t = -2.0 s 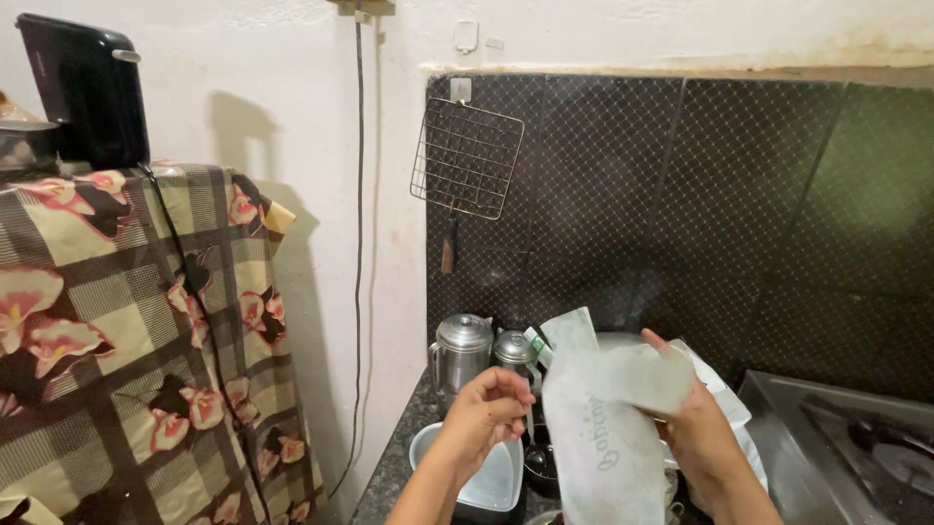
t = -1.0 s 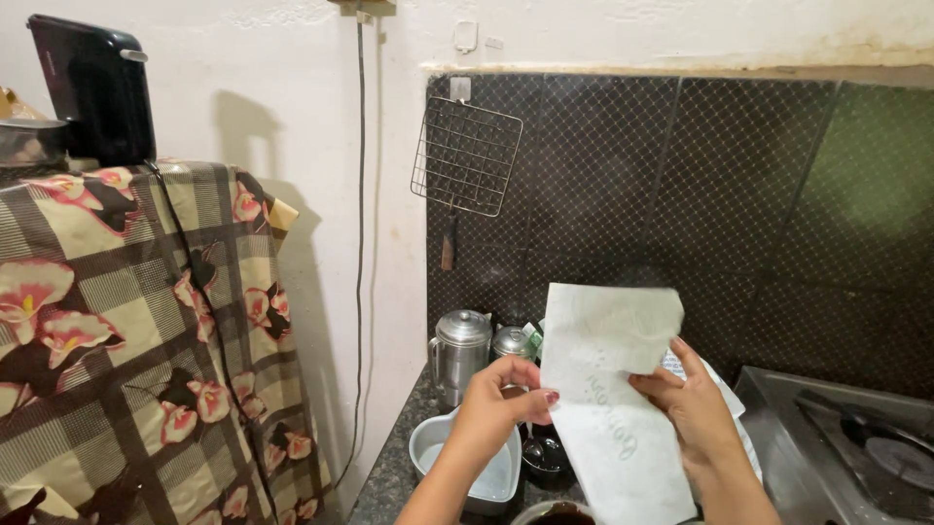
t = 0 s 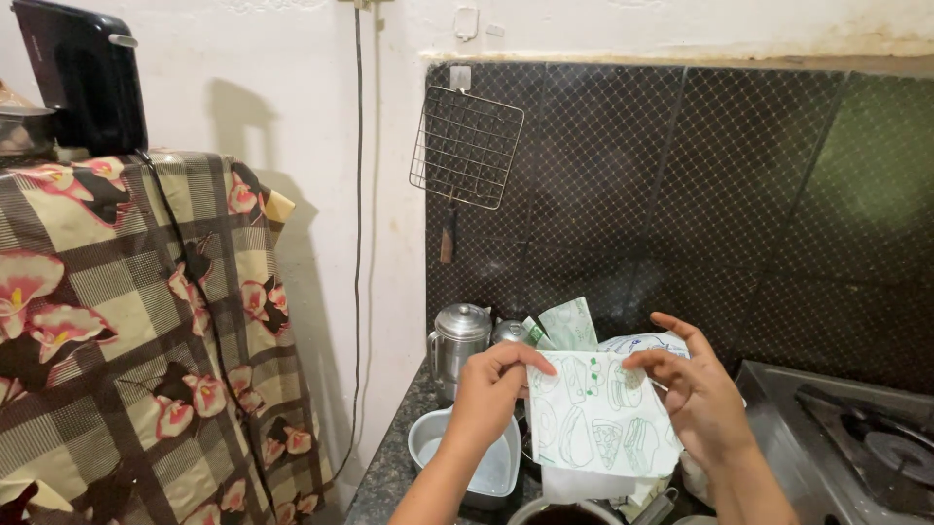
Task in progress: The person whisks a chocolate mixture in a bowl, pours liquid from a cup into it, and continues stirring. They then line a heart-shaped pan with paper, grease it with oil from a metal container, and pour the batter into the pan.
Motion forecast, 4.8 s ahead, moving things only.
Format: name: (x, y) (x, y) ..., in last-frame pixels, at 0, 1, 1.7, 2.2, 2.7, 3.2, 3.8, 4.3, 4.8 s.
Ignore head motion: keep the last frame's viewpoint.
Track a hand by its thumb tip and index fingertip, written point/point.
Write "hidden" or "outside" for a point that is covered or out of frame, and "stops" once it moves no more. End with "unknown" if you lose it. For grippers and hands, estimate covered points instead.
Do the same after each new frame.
green-printed baking paper sheet: (598, 420) (584, 437) (580, 416) (598, 419) (589, 445) (588, 451) (586, 474) (560, 445) (554, 440)
left hand: (524, 368)/(549, 368) (556, 433)/(559, 340) (543, 338)/(536, 345) (534, 347)/(532, 351) (552, 367)/(549, 363) (555, 366)/(552, 367) (571, 391)/(576, 387) (519, 361)/(523, 360) (520, 359)/(519, 358)
right hand: (659, 364)/(656, 318) (591, 389)/(598, 322) (632, 368)/(624, 326) (642, 397)/(639, 338) (610, 391)/(616, 352) (605, 399)/(611, 354) (586, 402)/(592, 349) (619, 402)/(630, 356) (541, 499)/(537, 371)

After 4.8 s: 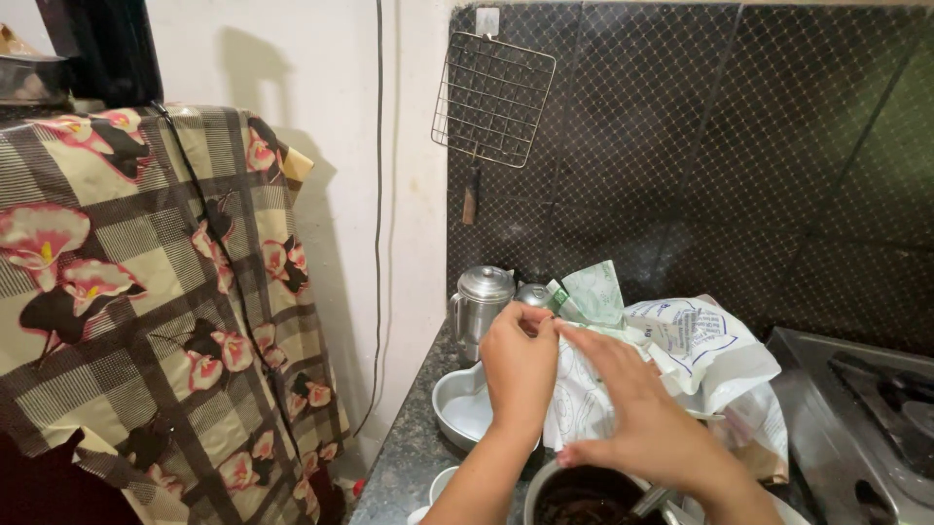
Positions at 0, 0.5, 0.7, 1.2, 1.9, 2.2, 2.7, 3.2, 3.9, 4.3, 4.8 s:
green-printed baking paper sheet: (581, 400) (590, 385) (609, 375) (604, 387) (613, 423) (600, 417) (631, 386) (671, 358) (684, 297) (667, 244) (624, 285)
torn scrap of green-printed paper: hidden hidden hidden hidden hidden hidden (535, 384) (519, 371) (539, 332) (571, 223) (558, 259)
left hand: (547, 318)/(545, 317) (555, 311)/(554, 317) (559, 311)/(563, 311) (581, 361)/(568, 356) (584, 350)/(589, 356) (599, 348)/(591, 353) (574, 331)/(559, 341) (527, 331)/(522, 340) (510, 293)/(520, 287) (597, 272)/(593, 236) (577, 314)/(586, 300)
right hand: (566, 456)/(566, 330) (608, 371)/(632, 287) (631, 355)/(657, 286) (667, 340)/(689, 251) (602, 364)/(611, 268) (609, 361)/(608, 276) (628, 349)/(647, 257) (687, 339)/(716, 232) (707, 259)/(752, 213) (698, 240)/(731, 202) (643, 284)/(666, 247)

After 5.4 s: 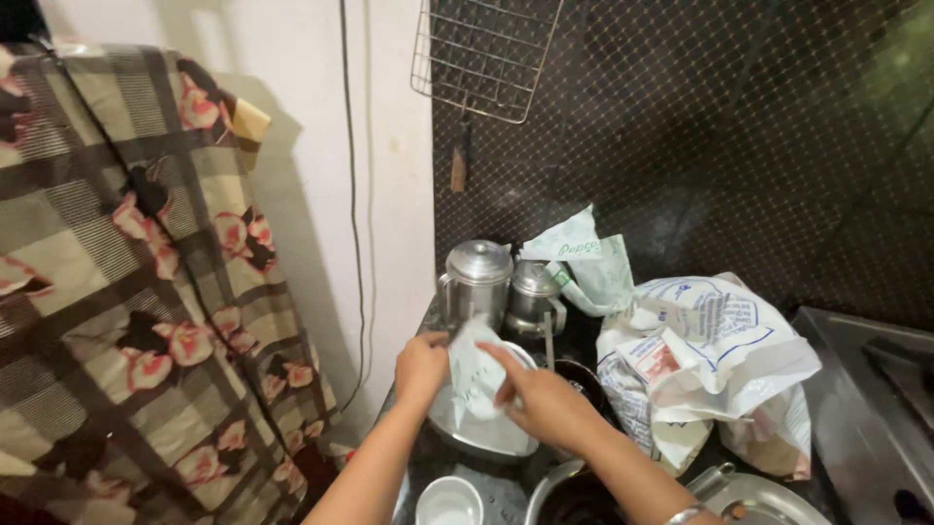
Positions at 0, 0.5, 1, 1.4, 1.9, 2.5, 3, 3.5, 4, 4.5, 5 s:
green-printed baking paper sheet: (476, 372) (469, 401) (468, 402) (469, 395) (478, 397) (480, 411) stops
small steel oil container: (534, 298) (534, 298) (534, 298) (534, 298) (534, 298) (534, 298) (530, 298) (605, 272) (769, 356) outside outside
left hand: (446, 344)/(446, 333) (446, 381)/(442, 355) (437, 388)/(431, 381) (442, 387)/(436, 378) (448, 371)/(446, 365) (483, 283)/(481, 275) (483, 284)/(484, 275) (489, 297)/(487, 290) (563, 337)/(560, 323) (583, 361)/(584, 357) (576, 366)/(574, 366)
right hand: (515, 410)/(485, 342) (502, 429)/(474, 369) (505, 434)/(470, 369) (473, 441)/(473, 366) (482, 373)/(490, 340) (546, 289)/(561, 275) (562, 291)/(558, 286) (660, 231)/(658, 216) (778, 253)/(785, 228) (717, 381)/(700, 329) (711, 390)/(701, 347)

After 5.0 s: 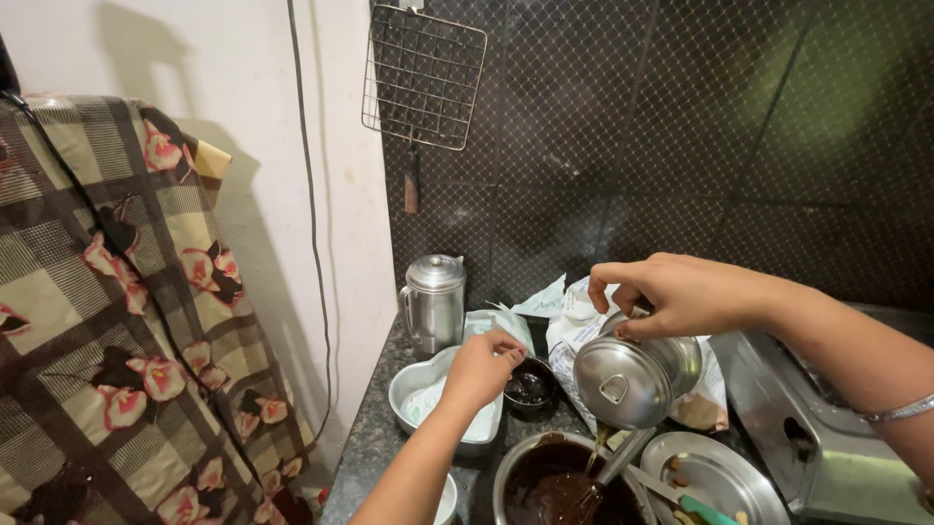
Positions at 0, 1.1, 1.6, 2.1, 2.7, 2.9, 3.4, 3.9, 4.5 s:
green-printed baking paper sheet: (429, 407) (429, 407) (429, 407) (429, 407) (429, 407) (429, 407) (453, 398) (418, 362) (380, 337)
small steel oil container: (639, 376) (565, 361) (500, 314) (437, 279) (449, 285) (454, 284) (461, 283) (456, 279) (425, 277)
left hand: (520, 350)/(520, 351) (493, 372)/(494, 377) (418, 296)/(433, 313) (374, 299)/(379, 315) (385, 375)/(390, 367) (381, 377)/(389, 368) (426, 400)/(424, 396) (407, 367)/(395, 364) (363, 350)/(353, 342)
right hand: (611, 339)/(603, 310) (582, 310)/(592, 302) (542, 272)/(557, 275) (467, 260)/(475, 242) (477, 292)/(476, 270) (482, 294)/(481, 271) (504, 274)/(510, 258) (506, 277)/(511, 261) (494, 297)/(490, 278)

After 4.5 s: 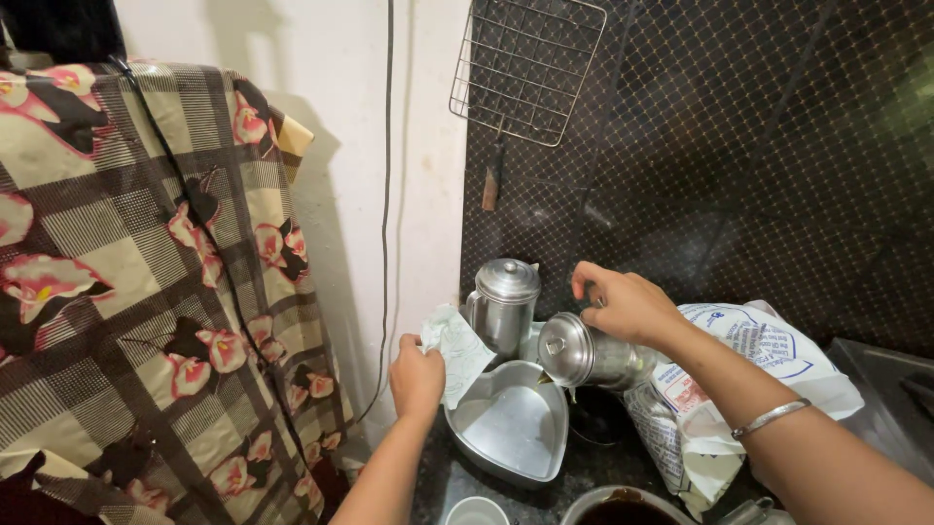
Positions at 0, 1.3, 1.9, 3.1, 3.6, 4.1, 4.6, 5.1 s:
green-printed baking paper sheet: (457, 353) (356, 388) (379, 459) outside (601, 523) outside outside outside
heart-shaped metal pan: (509, 421) (408, 384) (469, 347) (668, 441) (657, 452) (654, 420) (680, 434) (668, 424)
small steel oil container: (591, 354) (526, 397) (544, 451) stops
left hand: (429, 351)/(418, 341) (360, 343)/(361, 351) (391, 341)/(402, 347) (576, 413)/(571, 406) (558, 398)/(560, 406) (614, 424)/(599, 419) (616, 439)/(593, 402) (624, 450)/(601, 424)
right hand: (588, 319)/(585, 296) (575, 329)/(577, 320) (579, 369)/(578, 356) (667, 510)/(671, 465) outside/(603, 508) outside/(627, 503) outside/(658, 513) outside/(659, 514)

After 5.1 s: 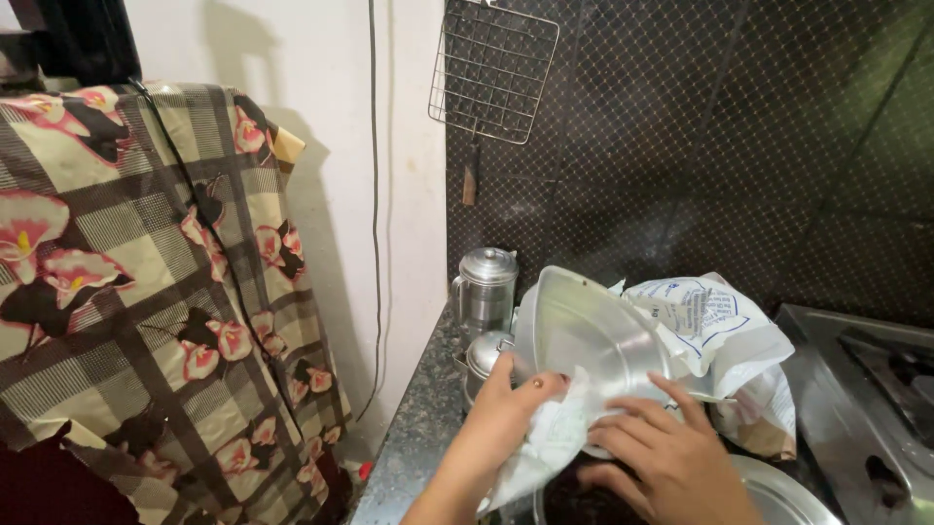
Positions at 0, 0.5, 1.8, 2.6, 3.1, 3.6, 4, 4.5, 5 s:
green-printed baking paper sheet: (549, 437) (531, 433) (526, 413) (506, 385) (521, 417) (524, 441) (520, 429) (519, 394) (568, 401)
heart-shaped metal pan: (591, 354) (607, 377) (589, 345) (556, 348) (573, 346) (609, 398) (583, 380) (566, 348) (530, 318)
left hand: (561, 382)/(549, 371) (560, 385)/(554, 364) (538, 358)/(533, 332) (509, 334)/(501, 344) (525, 366)/(516, 346) (542, 387)/(553, 374) (533, 383)/(531, 372) (521, 352)/(515, 346) (515, 354)/(488, 339)
right hand: (585, 478)/(597, 439) (628, 454)/(582, 422) (593, 471)/(570, 425) (595, 446)/(587, 427) (626, 415)/(607, 381) (570, 432)/(569, 356) (608, 448)/(610, 453) (612, 404)/(605, 402) (597, 370)/(588, 360)

